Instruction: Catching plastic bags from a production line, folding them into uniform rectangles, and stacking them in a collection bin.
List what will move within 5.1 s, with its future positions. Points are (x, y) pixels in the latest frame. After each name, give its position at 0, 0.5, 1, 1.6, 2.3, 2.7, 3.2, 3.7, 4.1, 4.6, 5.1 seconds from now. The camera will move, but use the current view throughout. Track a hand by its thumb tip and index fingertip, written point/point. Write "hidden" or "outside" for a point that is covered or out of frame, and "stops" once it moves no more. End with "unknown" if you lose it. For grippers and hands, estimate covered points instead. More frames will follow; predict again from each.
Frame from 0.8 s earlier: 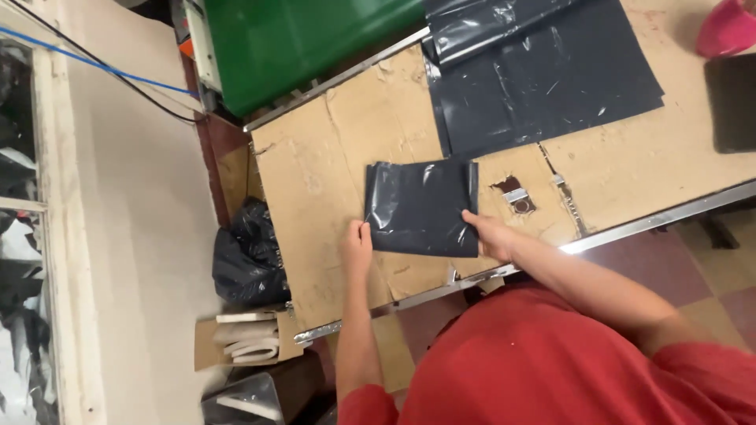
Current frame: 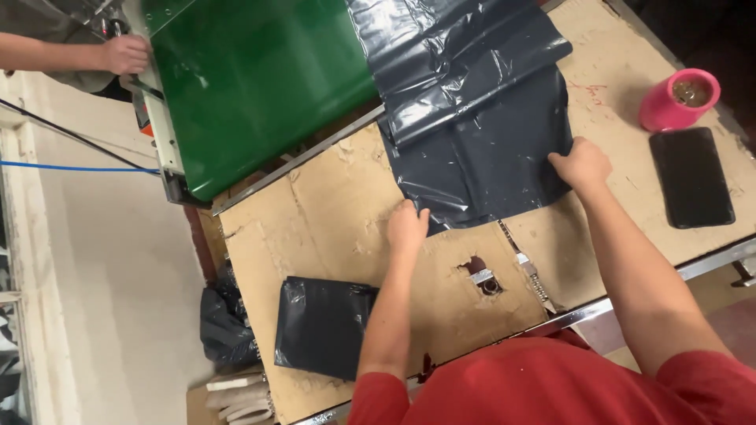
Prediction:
large black plastic bag: (467, 100) (458, 69) (473, 166) (475, 177) (508, 352) (466, 181) (462, 175) (460, 166) (480, 221) (487, 235) (490, 226)
left hand: (426, 211)/(413, 213) (416, 211)/(420, 183) (417, 251)/(433, 243) (456, 288)/(450, 247) outside (374, 159)/(370, 164) (389, 170)/(364, 162) (419, 163)/(431, 153) (353, 198)/(385, 195) (444, 216)/(419, 192) (449, 310)/(443, 290)
right hand: (550, 157)/(573, 149) (542, 76)/(555, 74) (535, 256)/(525, 236) (537, 220)/(537, 217) outside (528, 125)/(543, 118) (512, 116)/(541, 91) (484, 89)/(489, 88) (565, 212)/(563, 206) (488, 203)/(481, 187) (485, 264)/(484, 221)

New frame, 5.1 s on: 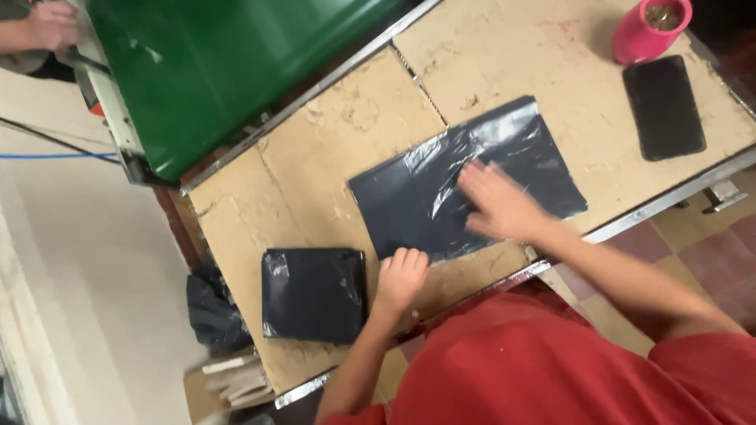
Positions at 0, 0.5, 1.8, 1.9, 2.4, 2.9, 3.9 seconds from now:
large black plastic bag: (467, 183) (515, 190) (300, 295) (298, 300) (312, 303) (328, 319) outside
left hand: (433, 274)/(425, 254) (444, 161)/(460, 190) (242, 305)/(231, 309) (245, 310)/(238, 316) (253, 303)/(251, 309) (297, 298)/(281, 289) outside
right hand: (465, 222)/(461, 180) (543, 233)/(536, 242) (342, 271)/(342, 258) (331, 287)/(332, 280) (342, 291)/(346, 274) (324, 305)/(315, 252) outside

